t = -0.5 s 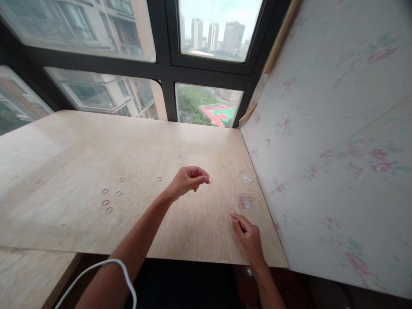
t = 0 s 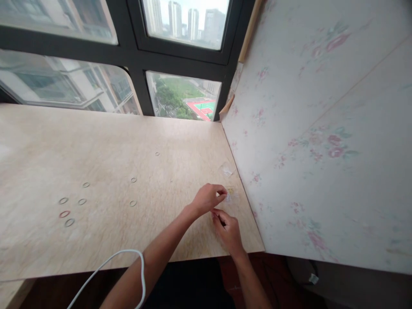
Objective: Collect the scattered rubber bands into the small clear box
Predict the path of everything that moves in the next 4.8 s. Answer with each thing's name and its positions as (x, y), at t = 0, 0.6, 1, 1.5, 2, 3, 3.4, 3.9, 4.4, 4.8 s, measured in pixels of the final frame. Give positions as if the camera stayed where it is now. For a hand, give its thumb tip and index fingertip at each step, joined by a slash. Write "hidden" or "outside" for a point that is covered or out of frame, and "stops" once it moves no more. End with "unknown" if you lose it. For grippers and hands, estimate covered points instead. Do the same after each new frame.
red rubber band: (64, 214) (64, 214) (64, 214) (64, 214) (64, 214) (64, 214) (64, 214) (72, 216) (74, 215) (156, 209)
left hand: (225, 196)/(228, 198) (215, 199)/(216, 192) (216, 201)/(217, 197) (213, 199)/(215, 200) (222, 198)/(224, 197) (142, 220)/(148, 219) (141, 226)/(143, 229) (142, 227)/(145, 228) (143, 225)/(143, 232) (141, 219)/(147, 219)
right hand: (215, 215)/(208, 211) (214, 214)/(208, 210) (213, 214)/(208, 211) (214, 214)/(208, 211) (214, 214)/(209, 214) (139, 217)/(141, 212) (61, 218)/(54, 213) (67, 217)/(84, 215) (66, 212)/(73, 215) (155, 208)/(156, 209)

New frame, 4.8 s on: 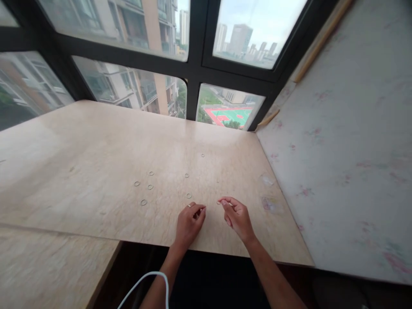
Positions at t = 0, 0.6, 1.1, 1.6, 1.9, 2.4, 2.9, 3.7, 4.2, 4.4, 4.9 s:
red rubber band: (219, 203) (274, 206) hidden hidden hidden hidden hidden hidden hidden hidden hidden
olive green rubber band: (189, 195) (189, 195) (189, 195) (189, 195) (189, 195) (189, 188) (249, 193) hidden hidden hidden hidden
left hand: (203, 209)/(206, 210) (206, 206)/(206, 207) (204, 206)/(204, 204) (189, 198)/(187, 200) (189, 197)/(189, 195) (191, 195)/(188, 199) (253, 197)/(248, 198) (285, 203)/(286, 205) (254, 196)/(255, 194) (230, 196)/(232, 196) (215, 197)/(219, 197)
right hand: (223, 201)/(218, 202) (279, 207)/(275, 203) (258, 223)/(252, 217) (259, 221)/(253, 216) (259, 222)/(252, 216) (258, 221)/(251, 216) (260, 221)/(251, 216) (259, 223)/(257, 233) (261, 222)/(252, 216) (261, 220)/(252, 216) (224, 177)/(221, 171)

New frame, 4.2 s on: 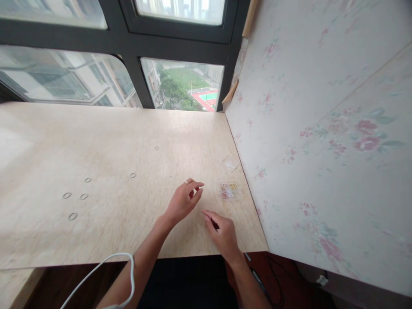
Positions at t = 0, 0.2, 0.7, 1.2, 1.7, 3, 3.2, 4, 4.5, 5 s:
left hand: (201, 190)/(205, 187) (174, 194)/(180, 193) (157, 198)/(164, 196) (157, 197)/(163, 195) (157, 196)/(163, 195) (156, 195)/(160, 193) (156, 195)/(159, 193) (126, 180)/(129, 176) (129, 175)/(130, 177) (130, 179)/(130, 179)
right hand: (207, 218)/(200, 212) (206, 217)/(200, 212) (165, 174)/(165, 166) (155, 151)/(158, 153) (153, 152)/(156, 156) (239, 202)/(242, 195) (238, 203)/(240, 197) (241, 212)/(239, 210) stops

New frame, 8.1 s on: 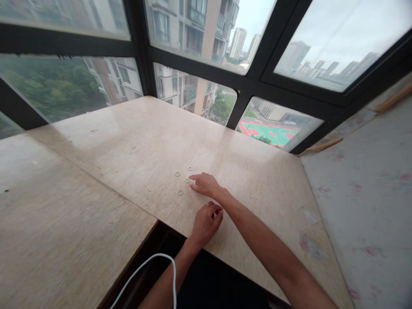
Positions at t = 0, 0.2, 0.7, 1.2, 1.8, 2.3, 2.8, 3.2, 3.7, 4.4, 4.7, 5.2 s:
green rubber band: (188, 181) (188, 181) (198, 180) (258, 204) (336, 253) hidden hidden hidden hidden hidden hidden hidden
dark green rubber band: (180, 192) (180, 192) (180, 192) (180, 192) (180, 192) (180, 192) (180, 192) (180, 192) (188, 196) (202, 202) (230, 210) (308, 229)
left hand: (221, 211)/(224, 212) (220, 211)/(223, 212) (220, 210)/(223, 211) (223, 208)/(223, 209) (227, 209)/(223, 208) (228, 210)/(223, 208) (228, 209)/(224, 208) (200, 199)/(198, 197) (183, 196)/(182, 197) (205, 204)/(202, 205) (236, 210)/(232, 212) (312, 229)/(310, 231)
right hand: (191, 184)/(189, 179) (188, 182)/(190, 182) (200, 178)/(197, 181) (262, 205)/(255, 204) (345, 257)/(333, 248) (339, 267)/(337, 256) (339, 268)/(336, 262) (336, 267)/(329, 281) (325, 265)/(320, 273) (324, 265)/(318, 274) (326, 266)/(319, 275) (333, 269)/(325, 282)

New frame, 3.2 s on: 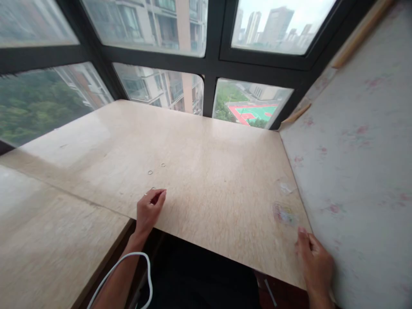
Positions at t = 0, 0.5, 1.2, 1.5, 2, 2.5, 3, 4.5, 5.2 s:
dark green rubber band: (153, 189) (159, 191) (168, 196) (191, 198) (269, 202) hidden hidden hidden hidden
small gray-green rubber band: (164, 165) (164, 165) (164, 165) (164, 165) (164, 165) (164, 165) (164, 165) (163, 165) (189, 172)
left hand: (165, 193)/(165, 192) (152, 193)/(154, 194) (167, 196)/(167, 198) (190, 197)/(191, 200) (268, 201)/(268, 203) (298, 215)/(295, 220) (257, 200)/(260, 198) (182, 198)/(188, 197) (182, 195)/(187, 195)
right hand: (300, 231)/(297, 245) (292, 231)/(292, 239) (291, 232)/(290, 240) (293, 232)/(290, 241) (297, 234)/(293, 247) (300, 233)/(299, 250) (298, 235)/(297, 250) (162, 165)/(166, 167) (189, 171)/(189, 174)

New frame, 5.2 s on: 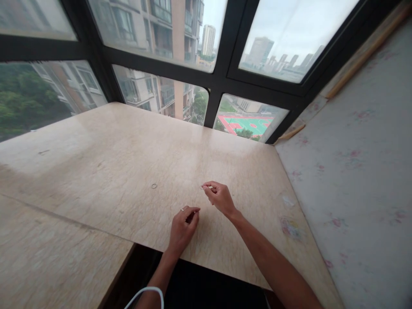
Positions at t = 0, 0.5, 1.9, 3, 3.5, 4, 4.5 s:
small gray-green rubber band: (202, 186) (257, 206) hidden hidden hidden hidden hidden
black rubber band: (154, 185) (154, 185) (154, 185) (154, 185) (145, 190) (148, 194) (192, 197)
left hand: (196, 212)/(201, 211) (199, 210)/(199, 207) (204, 211)/(201, 208) (156, 186)/(153, 190) (145, 193)/(145, 193) (147, 196)/(146, 197) (196, 198)/(190, 198)
right hand: (204, 187)/(202, 189) (262, 207)/(255, 208) (301, 254)/(290, 245) (291, 254)/(286, 247) (291, 253)/(285, 247) (291, 253)/(285, 246) (295, 253)/(285, 246)

